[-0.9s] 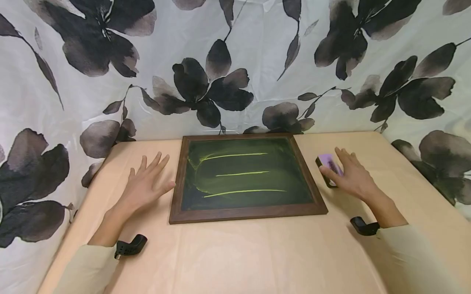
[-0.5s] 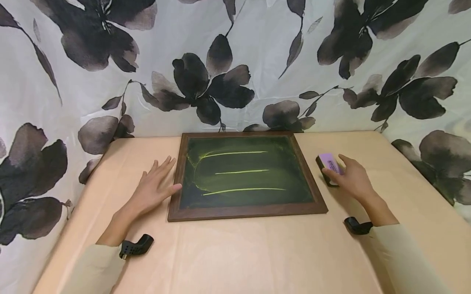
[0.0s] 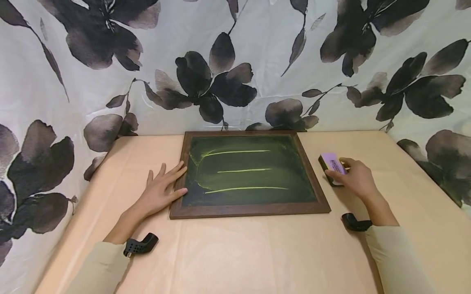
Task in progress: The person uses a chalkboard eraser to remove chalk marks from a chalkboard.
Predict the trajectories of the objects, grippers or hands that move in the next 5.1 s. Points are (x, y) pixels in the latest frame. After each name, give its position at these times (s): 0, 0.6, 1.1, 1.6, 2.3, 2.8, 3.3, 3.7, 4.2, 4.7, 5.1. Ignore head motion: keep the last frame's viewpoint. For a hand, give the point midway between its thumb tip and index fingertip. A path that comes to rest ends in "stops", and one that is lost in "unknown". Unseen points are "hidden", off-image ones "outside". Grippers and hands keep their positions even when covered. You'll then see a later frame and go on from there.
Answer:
purple chalkboard eraser: (331, 167) (332, 169) (322, 157) (292, 151) (280, 147) (274, 146) (253, 147) (236, 147) (218, 148) (203, 152) (207, 151)
right hand: (340, 165) (340, 169) (330, 157) (300, 153) (288, 148) (281, 148) (260, 150) (242, 152) (226, 155) (210, 156) (215, 155)

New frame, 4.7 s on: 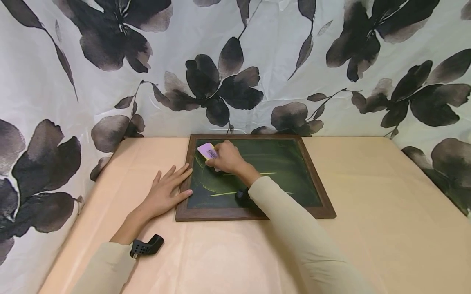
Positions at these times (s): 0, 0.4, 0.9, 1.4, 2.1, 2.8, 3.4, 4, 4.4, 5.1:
purple chalkboard eraser: (208, 154) (212, 153) (244, 148) (279, 147) (291, 146) (281, 144) (261, 144) (232, 145) (223, 147) (221, 147)
wood-framed green chalkboard: (250, 174) (250, 174) (250, 174) (250, 174) (250, 174) (250, 174) (250, 174) (248, 174) (240, 176) (245, 175)
right hand: (215, 158) (220, 157) (252, 150) (288, 149) (298, 150) (287, 149) (268, 150) (238, 150) (230, 150) (227, 153)

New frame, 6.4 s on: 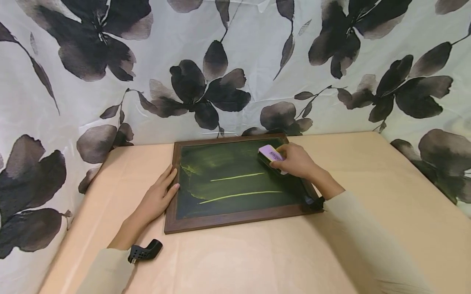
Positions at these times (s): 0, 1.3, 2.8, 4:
purple chalkboard eraser: (270, 156) (280, 163) (234, 165) (227, 165)
right hand: (278, 158) (290, 166) (241, 168) (235, 168)

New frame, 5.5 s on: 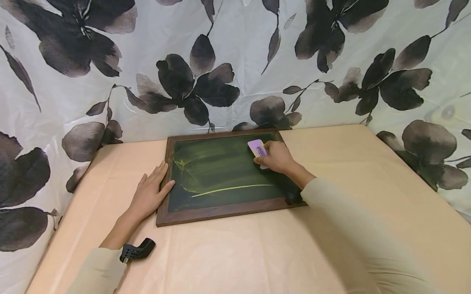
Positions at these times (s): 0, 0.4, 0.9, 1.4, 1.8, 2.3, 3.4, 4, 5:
purple chalkboard eraser: (258, 151) (224, 152) (191, 159) (190, 170) (244, 164) (274, 170) (253, 173) (207, 179) (203, 178)
right hand: (265, 154) (230, 155) (198, 162) (199, 172) (253, 166) (281, 171) (259, 175) (213, 180) (210, 181)

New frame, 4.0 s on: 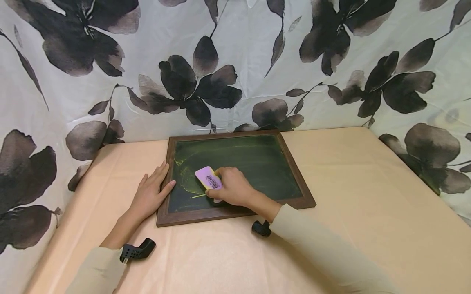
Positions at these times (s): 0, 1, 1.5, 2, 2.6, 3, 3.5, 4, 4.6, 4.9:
purple chalkboard eraser: (210, 181) (205, 180) (269, 168) (275, 169) (228, 172) (192, 178) (190, 179) (257, 170) (287, 172) (305, 157)
right hand: (215, 183) (213, 183) (277, 172) (283, 172) (235, 176) (201, 185) (200, 185) (265, 173) (296, 173) (314, 159)

